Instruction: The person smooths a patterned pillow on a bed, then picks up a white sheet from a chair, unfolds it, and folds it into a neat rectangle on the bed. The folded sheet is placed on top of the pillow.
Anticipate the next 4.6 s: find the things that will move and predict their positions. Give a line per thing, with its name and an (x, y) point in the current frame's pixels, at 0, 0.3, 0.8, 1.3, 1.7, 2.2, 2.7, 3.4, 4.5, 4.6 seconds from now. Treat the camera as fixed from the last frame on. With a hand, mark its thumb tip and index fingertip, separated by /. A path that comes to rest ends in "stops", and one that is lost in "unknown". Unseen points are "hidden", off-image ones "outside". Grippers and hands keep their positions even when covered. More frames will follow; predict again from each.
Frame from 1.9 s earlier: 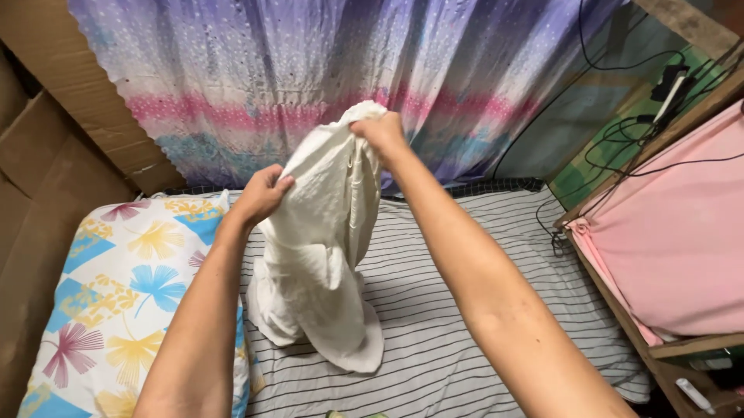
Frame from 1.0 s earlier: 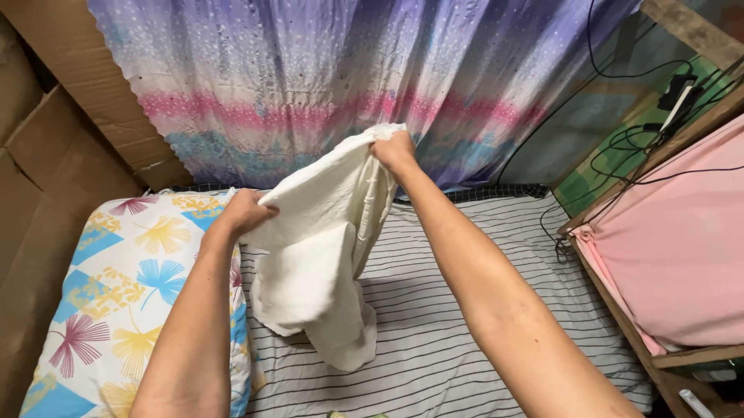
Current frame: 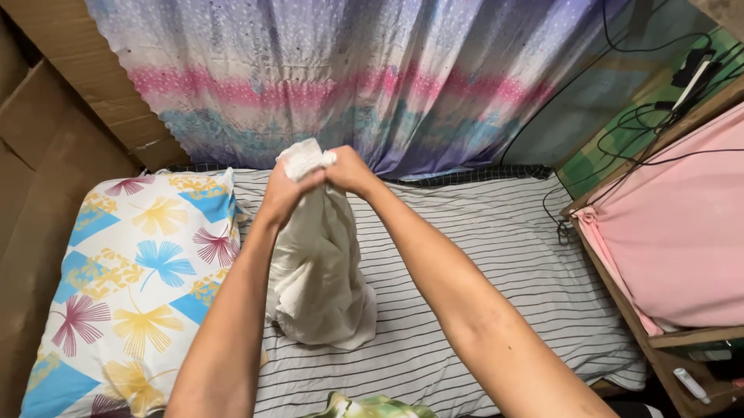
white sheet: (314, 250) (319, 245) (323, 240) (324, 236) (328, 242) (322, 261) (331, 240) (342, 242) (336, 257) (336, 262)
left hand: (340, 167)/(316, 150) (308, 268)/(302, 250) (312, 258)/(302, 243) (325, 260)/(307, 248) (318, 249)/(310, 247) (313, 186)/(310, 185) (315, 197)/(313, 183) (356, 156)/(353, 159) (327, 207)/(325, 194) (334, 216)/(333, 206)
right hand: (321, 171)/(318, 167) (317, 160)/(316, 153) (323, 156)/(322, 148) (322, 154)/(321, 148) (332, 161)/(331, 154) (306, 225)/(312, 190) (334, 156)/(325, 141) (344, 156)/(338, 142) (342, 185)/(329, 150) (334, 206)/(323, 197)

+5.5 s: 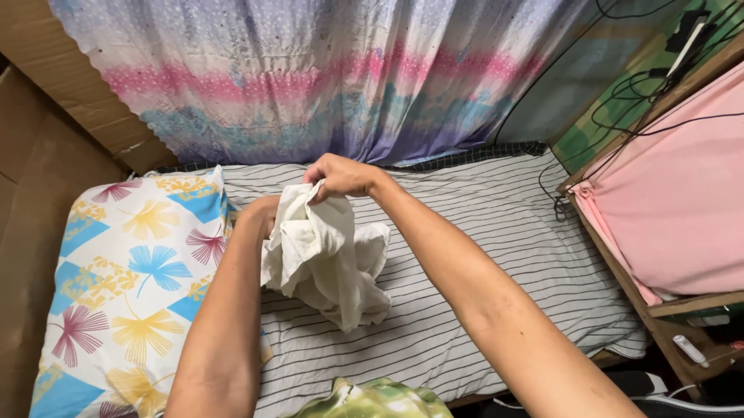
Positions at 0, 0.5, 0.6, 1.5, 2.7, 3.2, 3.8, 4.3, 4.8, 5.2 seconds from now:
white sheet: (323, 253) (321, 253) (322, 252) (312, 245) (305, 243) (316, 237) (319, 249) (317, 249) (333, 230) (349, 225)
left hand: (298, 173)/(301, 192) (292, 177)/(293, 190) (291, 175)/(291, 187) (288, 176)/(315, 162) (309, 146)/(305, 148) (290, 148)/(288, 145) (331, 156)/(333, 146) (332, 149)/(331, 138) (320, 152)/(322, 152) (340, 109)/(348, 108)
right hand: (305, 205)/(300, 198) (303, 208)/(293, 195) (304, 208)/(296, 196) (302, 181)/(306, 175) (316, 174)/(306, 167) (341, 165)/(332, 162) (316, 153)/(321, 146) (324, 154)/(340, 153) (334, 89)/(347, 99) (366, 62)/(376, 81)

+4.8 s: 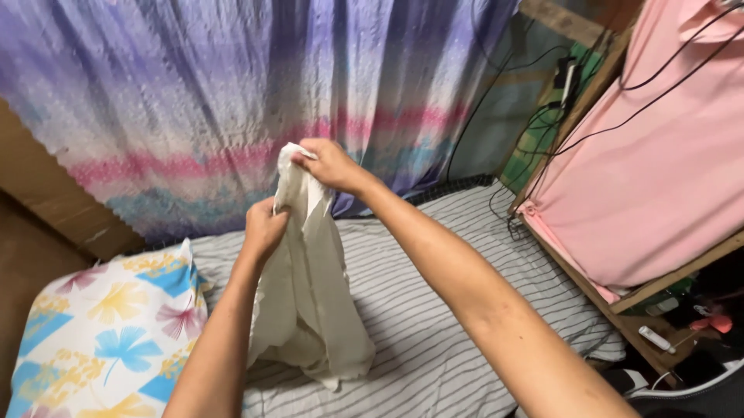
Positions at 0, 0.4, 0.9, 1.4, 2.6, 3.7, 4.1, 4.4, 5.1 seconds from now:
white sheet: (305, 279) (317, 269) (325, 259) (322, 283) (312, 266) (348, 276) (339, 283) (340, 280) (319, 254)
left hand: (285, 211)/(287, 210) (296, 171)/(302, 169) (319, 226)/(318, 225) (328, 199)/(312, 184) (310, 195)/(299, 150) (370, 219)/(358, 205) (338, 219)/(328, 201) (348, 215)/(347, 214) (276, 166)/(277, 150)
right hand: (289, 156)/(302, 162) (311, 131)/(322, 144) (315, 102)/(326, 122) (299, 156)/(308, 167) (297, 145)/(292, 153) (345, 205)/(353, 204) (332, 217)/(334, 198) (335, 212)/(334, 188) (374, 221)/(367, 219)

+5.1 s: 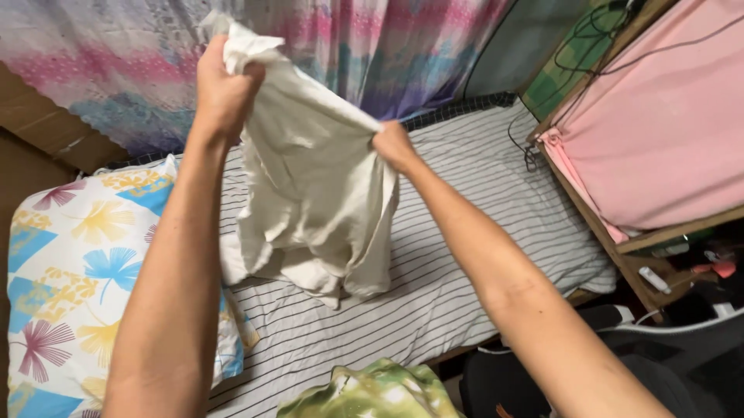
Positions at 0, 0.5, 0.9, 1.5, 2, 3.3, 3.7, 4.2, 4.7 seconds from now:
white sheet: (312, 180) (321, 192) (293, 200) (291, 187) (269, 189) (239, 177) (228, 169) (244, 174) (232, 172)
left hand: (254, 69)/(254, 47) (294, 92)/(297, 96) (270, 95)/(269, 85) (254, 89)/(236, 62) (190, 96)/(174, 54) (180, 92)/(165, 72) (158, 75)/(138, 67) (154, 85)/(139, 75) (178, 76)/(155, 68)
right hand: (376, 143)/(368, 140) (327, 131)/(322, 118) (326, 162)/(329, 157) (294, 157)/(294, 146) (321, 148)/(320, 155) (291, 198)/(283, 161) (324, 186)/(322, 186) (304, 135)/(312, 132) (267, 177)/(288, 158)

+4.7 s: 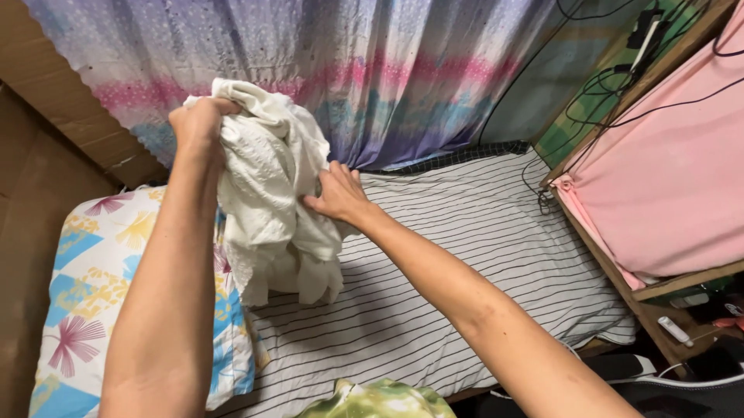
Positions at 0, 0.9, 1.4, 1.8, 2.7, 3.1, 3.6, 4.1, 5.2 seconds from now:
white sheet: (274, 195) (278, 214) (312, 245) (308, 253) (306, 254) (300, 247) (297, 257) (305, 240) (313, 233)
left hand: (243, 111)/(223, 104) (211, 157)/(195, 146) (311, 216)/(289, 199) (305, 225)/(319, 208) (301, 205)/(306, 188) (286, 206)/(283, 206) (284, 197)/(281, 204) (237, 215)/(221, 200) (203, 171)/(191, 163)
right hand: (304, 202)/(322, 187) (344, 156)/(341, 152) (302, 173)/(300, 172) (293, 171)/(295, 172) (290, 198)/(288, 183) (316, 190)/(317, 183) (295, 225)/(277, 186) (383, 153)/(386, 146) (414, 137)/(415, 141)

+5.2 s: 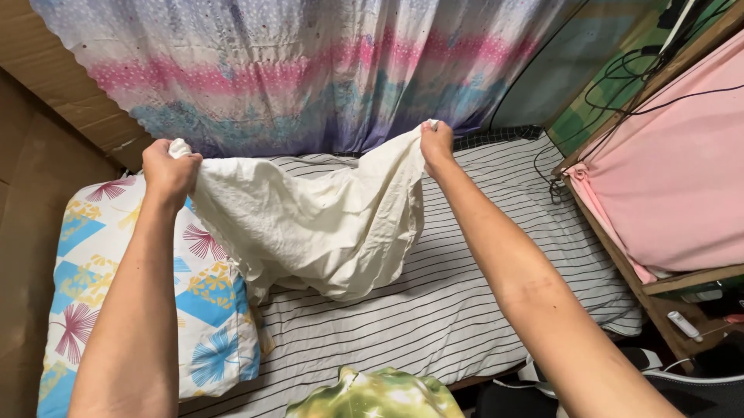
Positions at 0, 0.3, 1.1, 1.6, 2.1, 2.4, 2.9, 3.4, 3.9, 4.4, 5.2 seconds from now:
white sheet: (316, 223) (316, 226) (309, 226) (310, 240) (315, 246) (315, 243) (309, 240) (302, 242) (299, 237) (295, 208) (280, 179)
left hand: (202, 158)/(189, 149) (182, 191)/(171, 179) (205, 189)/(195, 179) (257, 179)/(251, 170) (307, 165)/(297, 166) (293, 158)/(296, 157) (203, 203)/(189, 193) (248, 177)/(224, 162) (312, 169)/(311, 171) (296, 117)/(288, 120) (239, 47)/(221, 29)
right hand: (422, 122)/(423, 127) (423, 116)/(424, 120) (394, 119)/(391, 123) (330, 154)/(325, 145) (309, 173)/(307, 161) (321, 173)/(317, 160) (398, 152)/(393, 143) (334, 155)/(325, 151) (290, 184)/(293, 144) (321, 192)/(323, 191) (362, 198)/(363, 199)

